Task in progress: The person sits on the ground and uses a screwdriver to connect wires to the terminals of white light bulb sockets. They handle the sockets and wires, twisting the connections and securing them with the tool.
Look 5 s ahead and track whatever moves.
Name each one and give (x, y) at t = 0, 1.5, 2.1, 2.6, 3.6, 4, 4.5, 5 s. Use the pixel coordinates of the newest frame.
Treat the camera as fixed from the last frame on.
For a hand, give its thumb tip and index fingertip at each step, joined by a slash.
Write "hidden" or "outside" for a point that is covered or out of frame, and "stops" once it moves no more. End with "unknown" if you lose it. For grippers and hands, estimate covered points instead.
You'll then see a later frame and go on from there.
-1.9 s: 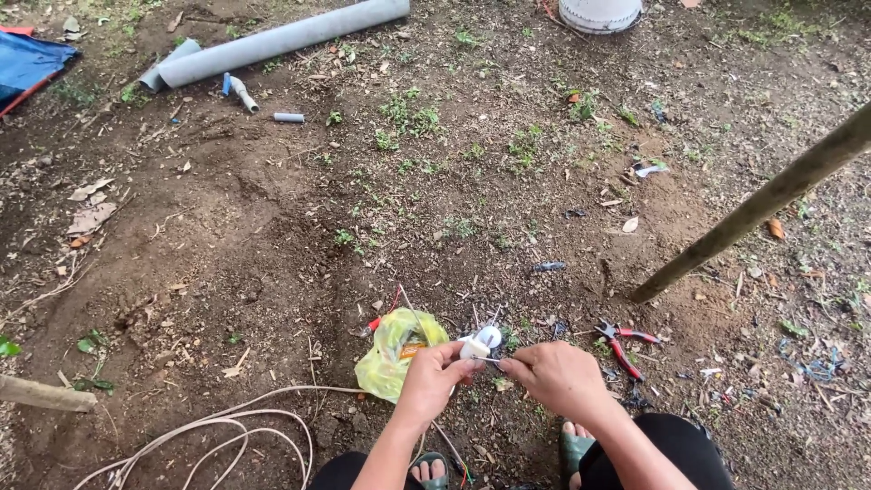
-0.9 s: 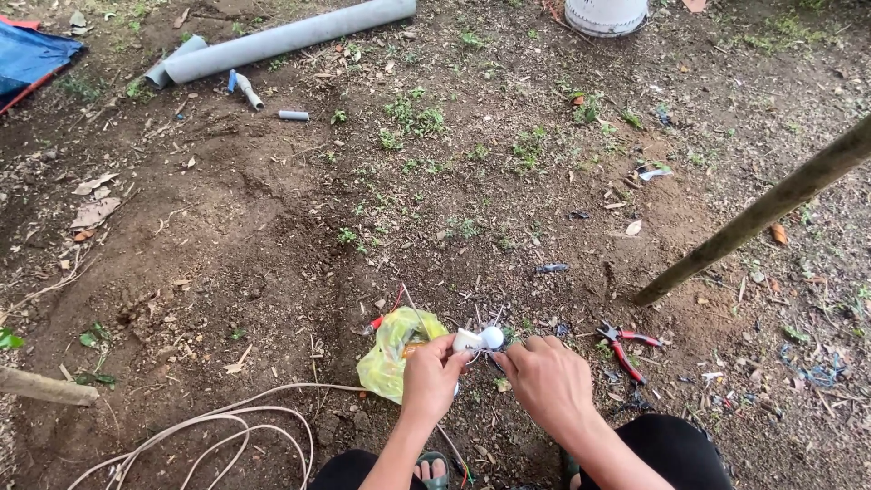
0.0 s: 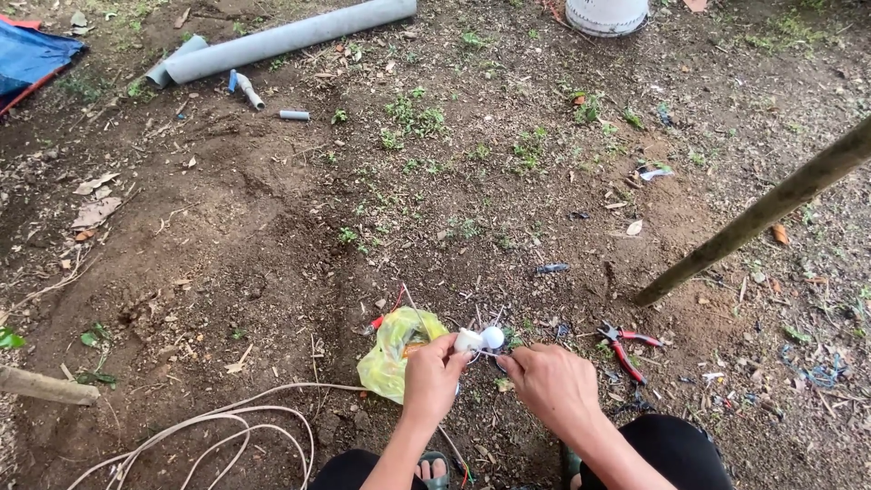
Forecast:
small white plastic electrical socket: (467, 343) (452, 336) (448, 370) (437, 355) (450, 371) (457, 396) stops
yellow and red screwdriver: (497, 357) (542, 330) (514, 352) (480, 388) (505, 406) (514, 388) (508, 394) (503, 393)
left hand: (466, 355)/(462, 332) (452, 344)/(460, 329) (444, 376)/(459, 360) (431, 365)/(456, 344) (443, 382)/(450, 357) (448, 405)/(453, 374) (451, 408)/(455, 378) (454, 408)/(455, 379)
right hand: (503, 356)/(532, 380) (528, 336)/(519, 317) (502, 356)/(495, 346) (475, 406)/(450, 388) (474, 409)/(469, 405) (476, 391)/(475, 389) (468, 401)/(472, 404) (468, 397)/(468, 397)

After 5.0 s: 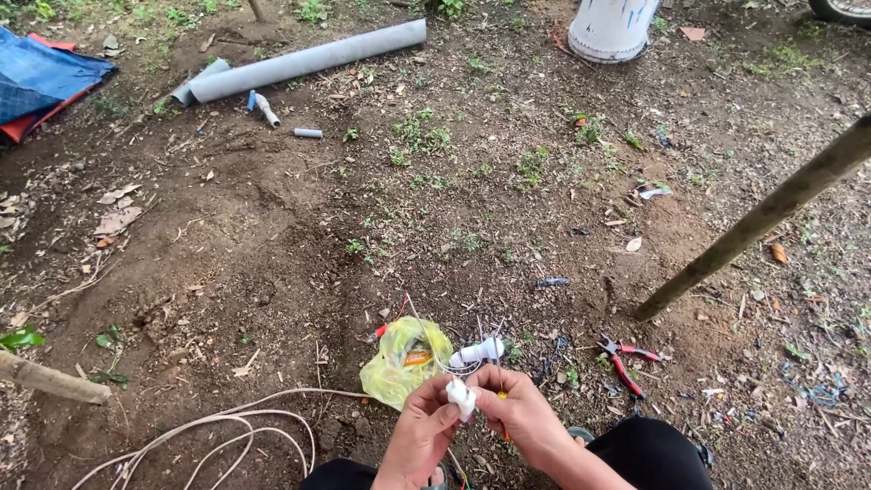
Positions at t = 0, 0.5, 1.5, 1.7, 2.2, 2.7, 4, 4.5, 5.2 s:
small white plastic electrical socket: (461, 397) (454, 395) (435, 387) (399, 406) (385, 445) (402, 440) (393, 438) (390, 439) (387, 442)
yellow and red screwdriver: (501, 393) (489, 376) (480, 394) (484, 365) (449, 417) (474, 413) stops
left hand: (455, 407)/(456, 380) (450, 407)/(450, 382) (430, 397)/(438, 377) (397, 409)/(411, 397) (387, 444)/(397, 436) (405, 438)/(414, 431) (391, 442)/(405, 429) stops
right hand: (468, 396)/(468, 396) (467, 399)/(460, 405) (443, 402)/(447, 398) (470, 380)/(452, 354) (467, 414)/(453, 403) (487, 414)/(465, 409) (495, 421)/(491, 389) (487, 422)/(490, 392) (490, 420)/(491, 402)

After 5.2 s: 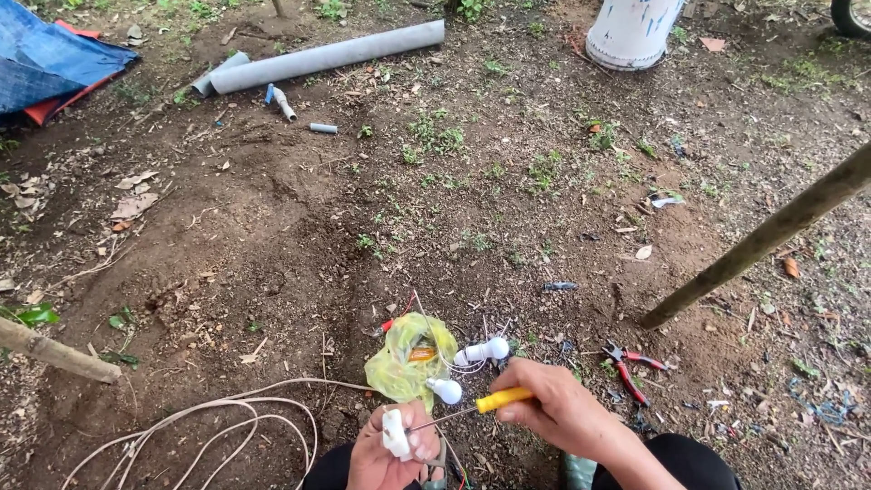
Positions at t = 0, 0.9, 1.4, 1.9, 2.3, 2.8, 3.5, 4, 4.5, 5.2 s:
small white plastic electrical socket: (395, 434) (404, 435) (409, 431) (407, 429) (407, 430) (410, 425) (408, 424) (404, 420) (403, 421) (390, 422)
left hand: (395, 435)/(409, 425) (403, 437)/(412, 429) (405, 434)/(416, 426) (402, 431)/(420, 406) (403, 433)/(422, 406) (404, 428)/(418, 406) (403, 426)/(418, 405) (400, 423)/(413, 402) (397, 422)/(412, 402) (389, 422)/(408, 413)
right hand: (498, 417)/(499, 399) (492, 413)/(487, 394) (493, 409)/(487, 396) (499, 416)/(494, 386) (496, 414)/(491, 381) (501, 407)/(503, 383) (493, 395)/(499, 390) (500, 400)/(493, 378) (497, 407)/(492, 388) (483, 411)/(466, 395)

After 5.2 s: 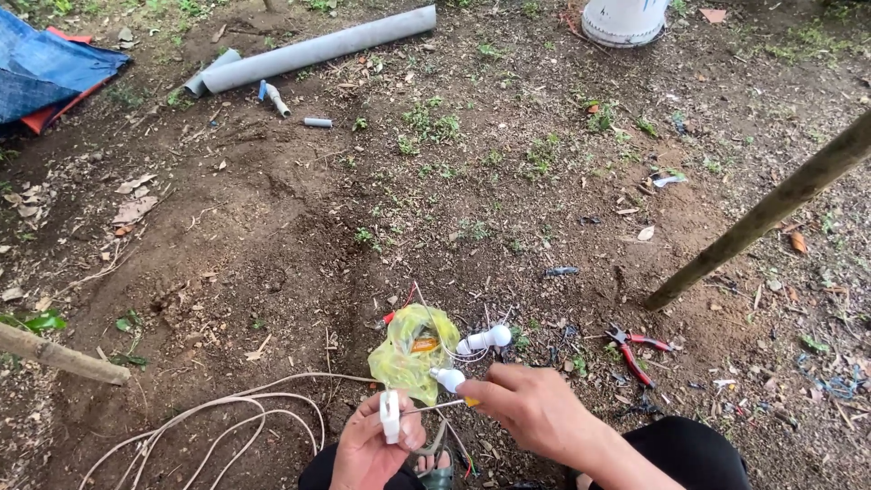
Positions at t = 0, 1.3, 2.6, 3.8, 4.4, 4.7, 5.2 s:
small white plastic electrical socket: (389, 415) (388, 409) (410, 410) (478, 370) (473, 363) (436, 339) (442, 341)
yellow and red screwdriver: (467, 400) (449, 416) (460, 417) (515, 351) (511, 343) (505, 354) (487, 366)
left hand: (389, 415)/(407, 405) (386, 406)/(404, 403) (404, 408)/(421, 394) (478, 391)/(479, 362) (470, 384)/(476, 361) (440, 351)/(445, 328) (444, 353)/(450, 333)
right hand: (480, 401)/(462, 386) (465, 428)/(450, 426) (464, 419)/(462, 431) (488, 357)/(487, 365) (489, 348)/(481, 340) (480, 358)/(471, 357) (462, 371)/(456, 378)

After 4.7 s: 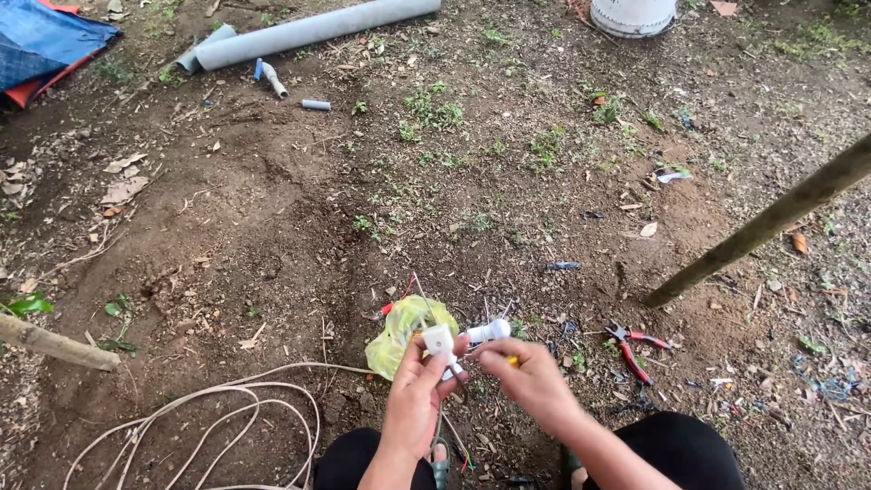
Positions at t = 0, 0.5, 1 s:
yellow and red screwdriver: (509, 359) (490, 370) (488, 372)
right hand: (483, 362)/(474, 361) (464, 375)/(457, 381) (466, 377)/(458, 370)

